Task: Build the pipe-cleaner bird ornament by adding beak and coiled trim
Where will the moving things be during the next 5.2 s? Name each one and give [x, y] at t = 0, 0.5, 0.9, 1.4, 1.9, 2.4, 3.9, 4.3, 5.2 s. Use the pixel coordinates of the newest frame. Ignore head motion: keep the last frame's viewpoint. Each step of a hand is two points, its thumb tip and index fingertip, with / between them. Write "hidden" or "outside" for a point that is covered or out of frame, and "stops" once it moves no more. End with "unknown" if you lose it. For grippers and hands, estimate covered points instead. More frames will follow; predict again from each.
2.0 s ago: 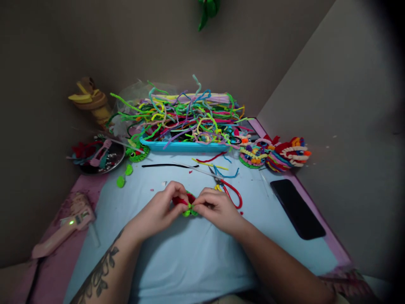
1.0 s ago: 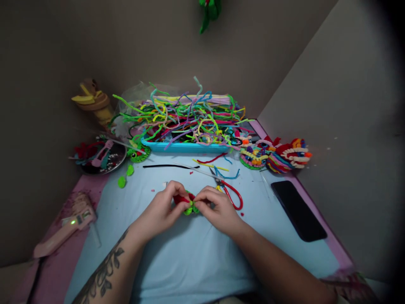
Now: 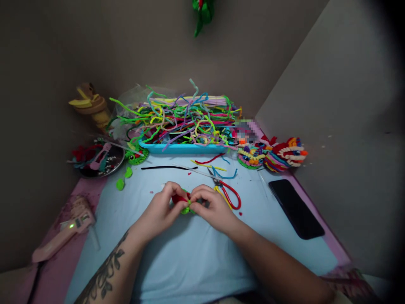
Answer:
green and red pipe-cleaner bird ornament: [184, 203] [184, 209] [195, 183] [192, 181] [190, 180] [193, 183] stops
left hand: [184, 201]/[182, 199] [178, 186]/[174, 177] [183, 186]/[183, 172] [187, 191]/[180, 172] [191, 192]/[180, 174] [195, 195]/[182, 175] [193, 194]/[181, 174] [194, 199]/[185, 174] [195, 197]/[182, 175]
right hand: [190, 204]/[190, 203] [196, 214]/[189, 206] [208, 184]/[205, 181] [202, 189]/[200, 183] [199, 192]/[198, 184] [194, 195]/[195, 185] [203, 188]/[201, 189] [206, 189]/[202, 186] [207, 185]/[205, 184]

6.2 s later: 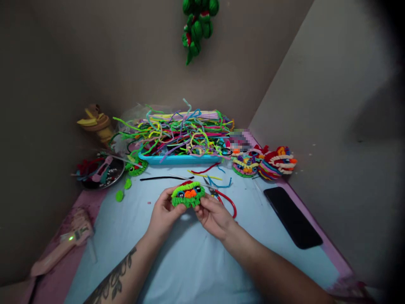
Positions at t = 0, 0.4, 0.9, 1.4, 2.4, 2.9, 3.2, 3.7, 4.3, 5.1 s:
green and red pipe-cleaner bird ornament: [188, 195] [189, 192] [188, 193] [192, 195] [194, 213] [192, 214] [194, 214] [194, 215] [194, 213] [192, 211]
left hand: [186, 205]/[181, 190] [188, 208]/[179, 186] [189, 207]/[180, 186] [188, 206]/[182, 190] [188, 210]/[190, 203] [191, 213]/[188, 202] [193, 215]/[191, 209] [193, 217]/[190, 209] [190, 211]/[188, 198] [187, 209]/[188, 201]
right hand: [200, 198]/[199, 195] [197, 203]/[196, 191] [194, 202]/[193, 193] [200, 195]/[198, 190] [197, 207]/[195, 203] [195, 205]/[194, 203] stops

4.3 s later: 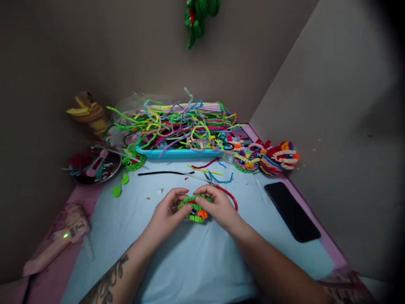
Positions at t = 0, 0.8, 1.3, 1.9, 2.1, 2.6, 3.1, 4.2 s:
green and red pipe-cleaner bird ornament: [196, 209] [194, 206] [192, 201] [193, 201] [193, 202] [194, 203] [194, 198] [188, 192]
left hand: [192, 206]/[188, 194] [188, 204]/[189, 197] [185, 199]/[184, 190] [186, 200]/[188, 190] [185, 200]/[190, 189] [187, 202]/[194, 191] [176, 189]/[171, 175] [180, 197]/[178, 177]
right hand: [196, 199]/[196, 196] [195, 200]/[194, 198] [203, 188]/[195, 186] [197, 199]/[192, 191] [198, 199]/[192, 191] [198, 197]/[194, 192] [200, 195]/[198, 185] [200, 193]/[200, 181]

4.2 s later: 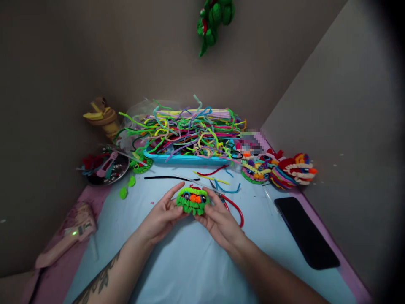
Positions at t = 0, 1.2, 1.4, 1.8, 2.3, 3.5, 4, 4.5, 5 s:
green and red pipe-cleaner bird ornament: [192, 201] [194, 197] [195, 198] [189, 200] [182, 206] [178, 202] [175, 205] [172, 206] [168, 208]
tangled pile of multicolored pipe cleaners: [188, 133] [188, 133] [188, 133] [188, 133] [188, 133] [188, 133] [188, 133] [177, 124] [179, 118]
left hand: [184, 206]/[184, 184] [188, 207]/[183, 188] [191, 210]/[184, 191] [182, 212]/[182, 186] [173, 223]/[175, 193] [185, 204]/[187, 198] [174, 201]/[178, 188] [168, 195]/[173, 188] [164, 193]/[168, 186]
right hand: [204, 204]/[205, 190] [202, 209]/[206, 189] [201, 208]/[206, 190] [198, 214]/[200, 191] [201, 216]/[196, 197] [190, 178]/[184, 180] [166, 145]/[163, 148] [170, 131]/[160, 126] [179, 118]/[173, 115]

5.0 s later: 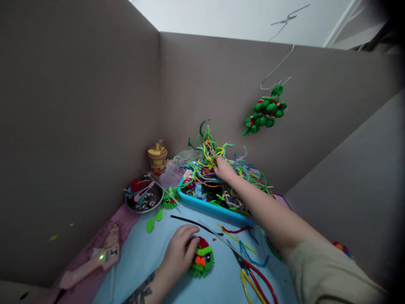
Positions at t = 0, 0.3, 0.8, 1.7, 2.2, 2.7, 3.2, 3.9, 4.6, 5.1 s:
kinked red pipe cleaner: hidden hidden hidden [187, 233] [171, 227] [171, 227] [175, 227] [166, 229] [163, 238] [163, 233]
long curved red pipe cleaner: hidden hidden hidden hidden hidden hidden [198, 210] [197, 240] [214, 226] [215, 226]
tangled pile of multicolored pipe cleaners: [218, 169] [219, 170] [220, 178] stops
left hand: [196, 239]/[200, 232] [197, 239]/[201, 236] [198, 241]/[203, 239] [187, 227]/[183, 220] [172, 215]/[172, 207] [170, 215]/[171, 209] [176, 218]/[177, 219] [171, 219]/[169, 217] [180, 243]/[173, 230] [221, 282]/[222, 262]
right hand: [215, 167]/[211, 163] [215, 175]/[207, 173] [207, 176]/[207, 176] [199, 257]/[193, 258] [212, 218]/[207, 221] [189, 183]/[187, 180] [190, 235]/[188, 236] [229, 250]/[223, 252] [246, 273]/[240, 276] [248, 280]/[243, 285]

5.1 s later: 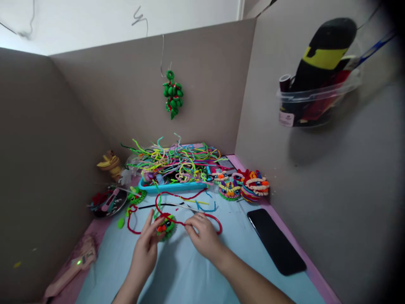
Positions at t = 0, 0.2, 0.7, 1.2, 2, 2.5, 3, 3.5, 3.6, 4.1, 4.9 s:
long curved red pipe cleaner: [157, 201] [155, 202] [148, 206] [150, 211] [167, 190] [161, 194] [162, 196] [141, 197] [128, 195] [146, 161] [169, 162]
left hand: [164, 234]/[164, 222] [161, 242]/[164, 225] [178, 242]/[179, 228] [173, 238]/[173, 232] [177, 219]/[183, 213] [176, 229]/[185, 220] [175, 230]/[179, 228] [156, 223]/[158, 220] [152, 221]/[151, 216] [159, 187]/[158, 194] [168, 189]/[163, 196]
right hand: [187, 225]/[183, 230] [187, 225]/[184, 230] [186, 228]/[180, 230] [187, 230]/[184, 232] [195, 219]/[197, 223] [194, 224]/[194, 227] [189, 228]/[189, 232] [170, 217]/[170, 221] [169, 209]/[168, 214] [163, 191]/[162, 194] [163, 185]/[166, 186]

